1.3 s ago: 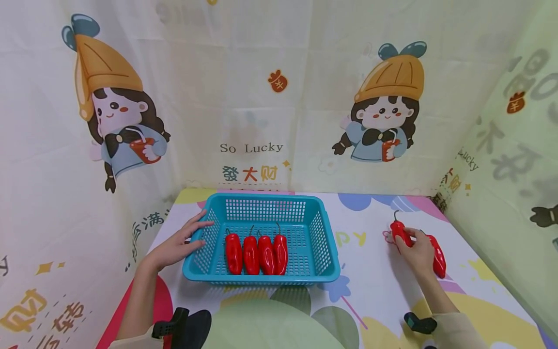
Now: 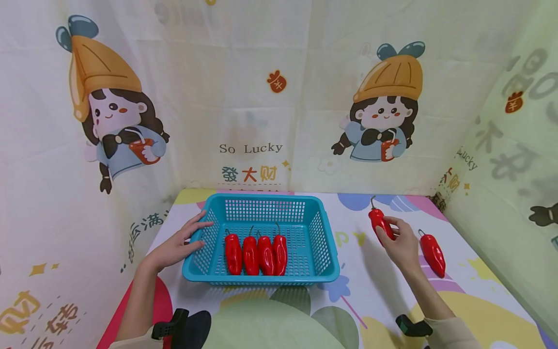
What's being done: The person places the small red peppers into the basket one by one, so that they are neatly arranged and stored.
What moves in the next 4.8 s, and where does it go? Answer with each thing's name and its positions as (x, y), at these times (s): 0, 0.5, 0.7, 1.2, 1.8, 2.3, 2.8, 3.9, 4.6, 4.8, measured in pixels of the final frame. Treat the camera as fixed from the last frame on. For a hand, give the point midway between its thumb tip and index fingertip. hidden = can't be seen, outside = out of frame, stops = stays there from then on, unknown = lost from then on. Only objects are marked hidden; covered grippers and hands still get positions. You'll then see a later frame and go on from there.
small red pepper: (381, 225) (372, 220) (369, 219) (361, 218) (349, 219) (336, 219) (323, 220) (305, 233) (300, 238) (299, 242)
right hand: (384, 225) (375, 222) (372, 221) (363, 221) (351, 221) (337, 221) (325, 222) (303, 232) (298, 236) (295, 240)

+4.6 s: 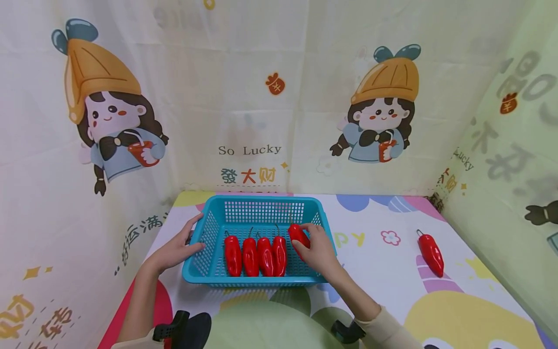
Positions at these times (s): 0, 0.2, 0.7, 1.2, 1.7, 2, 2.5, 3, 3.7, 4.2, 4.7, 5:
small red pepper: (300, 239) (298, 243) (290, 256) stops
right hand: (297, 237) (295, 241) (287, 250) (287, 251) (289, 245) (292, 239) (301, 229) (318, 223) (334, 223) (340, 228) (348, 229) (356, 230)

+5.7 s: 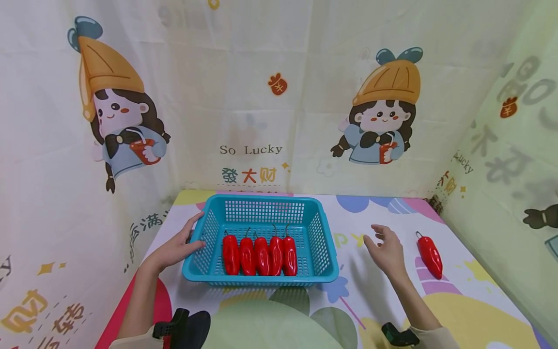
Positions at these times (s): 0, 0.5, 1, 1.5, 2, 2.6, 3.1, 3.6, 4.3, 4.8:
right hand: (372, 234) (379, 235) (388, 236) (396, 236) (404, 239) (417, 243) (429, 248) stops

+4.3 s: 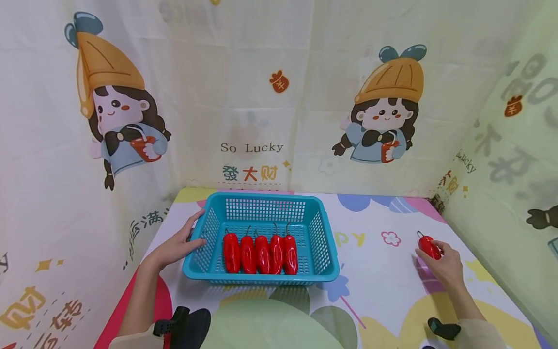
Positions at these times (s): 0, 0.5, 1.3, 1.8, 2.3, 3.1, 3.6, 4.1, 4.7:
small red pepper: (431, 251) (431, 251) (431, 251) (429, 250) (424, 247) (415, 238) (405, 232) (396, 227) (386, 224)
right hand: (432, 249) (434, 249) (434, 249) (435, 250) (428, 246) (418, 237) (407, 231) (398, 226) (388, 223)

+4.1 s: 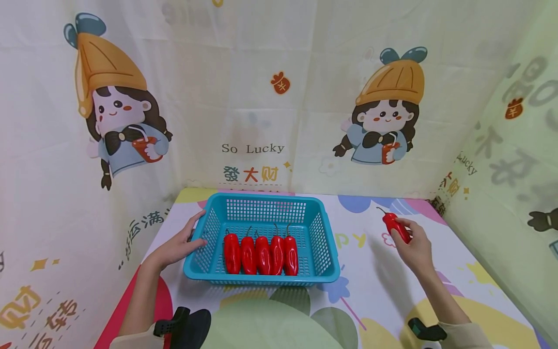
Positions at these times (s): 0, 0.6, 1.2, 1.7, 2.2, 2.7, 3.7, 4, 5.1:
small red pepper: (397, 229) (387, 226) (379, 226) (372, 227) (367, 227) (362, 229) (347, 229) (342, 229) (316, 235)
right hand: (398, 227) (389, 224) (380, 224) (373, 225) (369, 226) (363, 225) (347, 224) (342, 225) (313, 234)

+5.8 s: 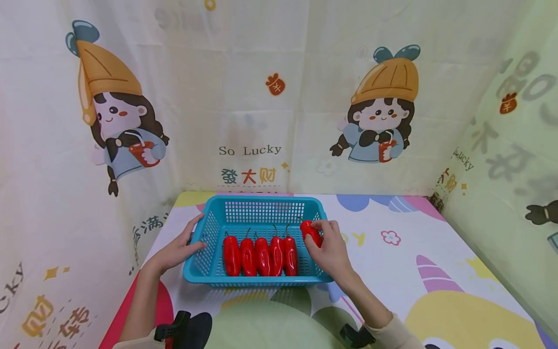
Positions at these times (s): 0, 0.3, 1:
small red pepper: (311, 238) (310, 248) (305, 254)

